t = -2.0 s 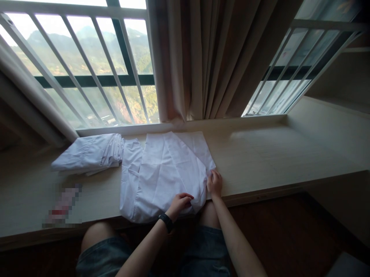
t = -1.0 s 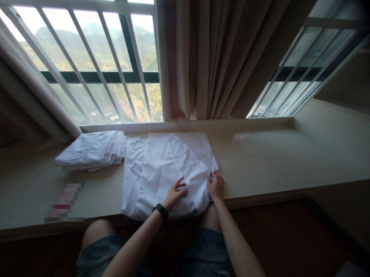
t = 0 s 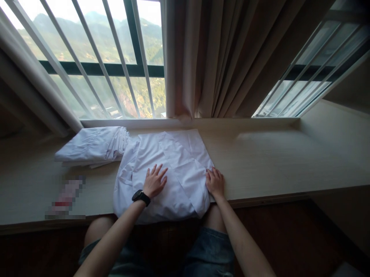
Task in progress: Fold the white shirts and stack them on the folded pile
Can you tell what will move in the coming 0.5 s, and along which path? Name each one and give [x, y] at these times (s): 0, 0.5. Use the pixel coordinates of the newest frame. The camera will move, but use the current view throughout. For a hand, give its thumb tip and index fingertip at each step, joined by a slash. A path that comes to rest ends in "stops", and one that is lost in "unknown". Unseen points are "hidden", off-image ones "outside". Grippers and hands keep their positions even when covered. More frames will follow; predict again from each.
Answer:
left hand: [166, 177]/[168, 169] [180, 175]/[180, 166]

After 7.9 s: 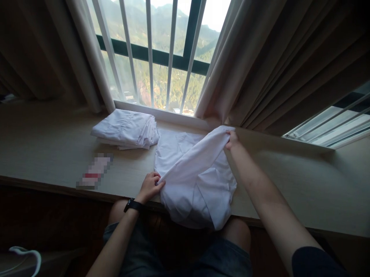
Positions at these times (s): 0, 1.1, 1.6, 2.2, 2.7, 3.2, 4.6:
white shirt: [195, 177] [193, 175] [192, 177] [193, 174] [203, 178] [217, 182] [206, 182]
left hand: [164, 182]/[161, 186] [165, 178]/[161, 180] [166, 178]/[161, 179] [167, 179]/[162, 178] [165, 182]/[160, 177] [182, 186]/[180, 189] [184, 174]/[190, 166]

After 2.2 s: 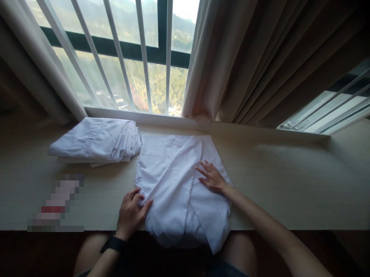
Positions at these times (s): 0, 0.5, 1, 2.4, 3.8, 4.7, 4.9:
white shirt: [183, 189] [196, 190] [212, 194] [200, 196] stops
left hand: [150, 201]/[144, 200] [147, 207]/[142, 199] [169, 208]/[168, 212] [172, 191]/[179, 180] [173, 239]/[192, 224] [170, 226]/[178, 215] [171, 225]/[178, 215]
right hand: [200, 179]/[195, 168] [206, 176]/[207, 167] [223, 179]/[227, 171] [215, 190]/[214, 179] [267, 207]/[265, 202] [273, 259]/[270, 236] [281, 261]/[272, 242]

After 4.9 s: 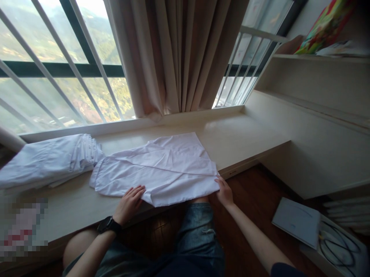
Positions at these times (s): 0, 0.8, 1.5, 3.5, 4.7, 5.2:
left hand: [142, 199]/[147, 191] [139, 184]/[138, 189] [129, 193]/[130, 185] [134, 167]/[134, 160] [131, 167]/[131, 164] [129, 167]/[131, 164]
right hand: [219, 188]/[213, 180] [215, 163]/[215, 164] [212, 163]/[213, 162] [186, 138]/[181, 133] [210, 159]/[207, 159] [210, 161]/[208, 160]

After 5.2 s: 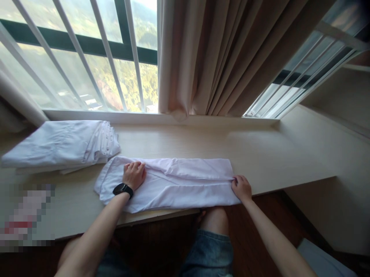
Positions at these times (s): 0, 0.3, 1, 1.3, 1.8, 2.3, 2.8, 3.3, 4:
left hand: [144, 169]/[146, 165] [171, 191]/[173, 183] [172, 177]/[174, 176] [173, 188]/[176, 184] [167, 178]/[168, 169] [143, 165]/[149, 161] [134, 169]/[134, 160] [158, 203]/[157, 195] [127, 205]/[129, 205]
right hand: [235, 181]/[232, 178] [234, 180]/[234, 178] [236, 183]/[235, 179] [239, 184]/[237, 181] [233, 184]/[229, 178] [184, 172]/[182, 163] [172, 179]/[168, 169] [168, 184]/[165, 175] [159, 183]/[158, 182]

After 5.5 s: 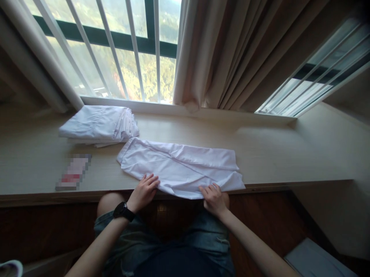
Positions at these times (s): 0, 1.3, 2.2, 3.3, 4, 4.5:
left hand: [154, 189]/[161, 183] [167, 194]/[173, 192] [161, 171]/[160, 173] [122, 165]/[122, 160] [163, 174]/[159, 173] [160, 167]/[157, 166]
right hand: [207, 197]/[199, 187] [252, 208]/[250, 203] [244, 180]/[244, 181] [226, 179]/[224, 173] [189, 169]/[186, 164] [171, 160]/[172, 159]

